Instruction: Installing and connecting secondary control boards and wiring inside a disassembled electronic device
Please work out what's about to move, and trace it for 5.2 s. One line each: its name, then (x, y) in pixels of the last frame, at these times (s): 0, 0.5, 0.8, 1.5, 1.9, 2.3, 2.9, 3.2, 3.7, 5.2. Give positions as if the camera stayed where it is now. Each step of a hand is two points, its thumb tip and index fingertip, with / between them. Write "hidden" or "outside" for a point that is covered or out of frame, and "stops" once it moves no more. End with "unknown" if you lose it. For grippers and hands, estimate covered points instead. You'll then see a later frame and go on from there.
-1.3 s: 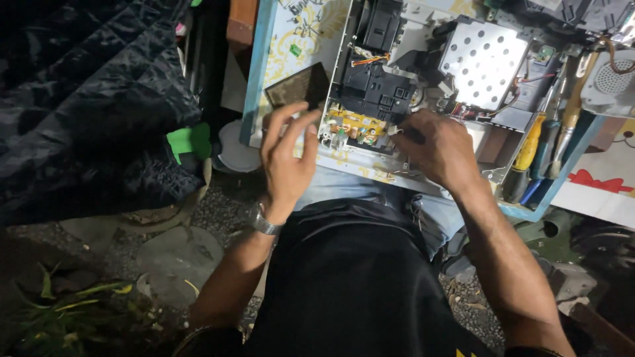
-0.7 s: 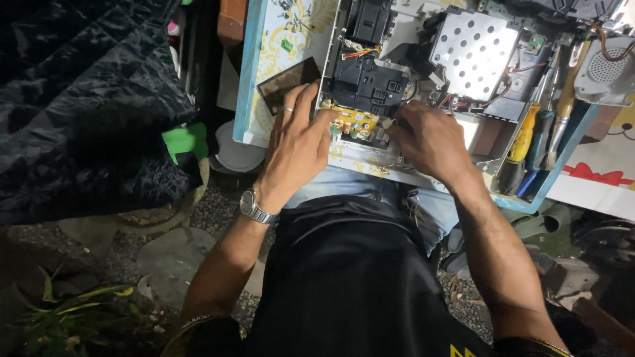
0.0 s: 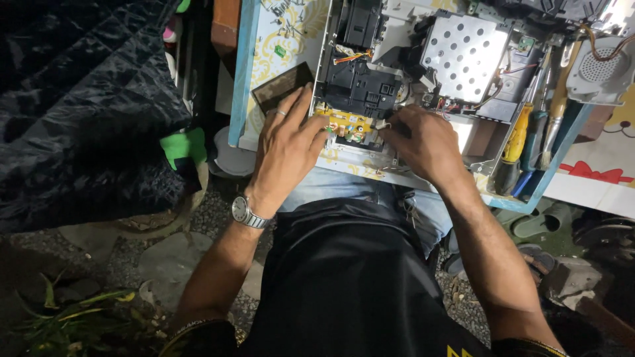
small yellow circuit board: (349, 126) (348, 123) (349, 124) (340, 122) (337, 123) (338, 123) (338, 119) (338, 120) (340, 122) (330, 119)
left hand: (325, 129)/(326, 122) (326, 131)/(335, 125) (321, 135)/(336, 130) (289, 131)/(303, 121) (296, 132)/(305, 119) (309, 127)/(307, 107) (311, 127)/(308, 108) (312, 125)/(304, 101) (309, 126)/(309, 108) (334, 127)/(311, 99)
right hand: (382, 137)/(389, 129) (377, 134)/(388, 130) (380, 134)/(387, 128) (357, 146)/(354, 132) (353, 141)/(350, 128) (350, 143)/(354, 128) (351, 146)/(350, 126) (349, 152)/(350, 120) (353, 154)/(359, 116) (333, 114)/(339, 104)

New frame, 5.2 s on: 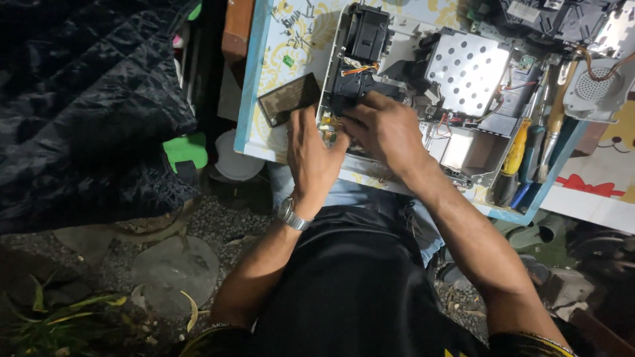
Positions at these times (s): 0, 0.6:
small yellow circuit board: (337, 129) (356, 137)
right hand: (340, 125)/(346, 115) (386, 127)/(382, 117)

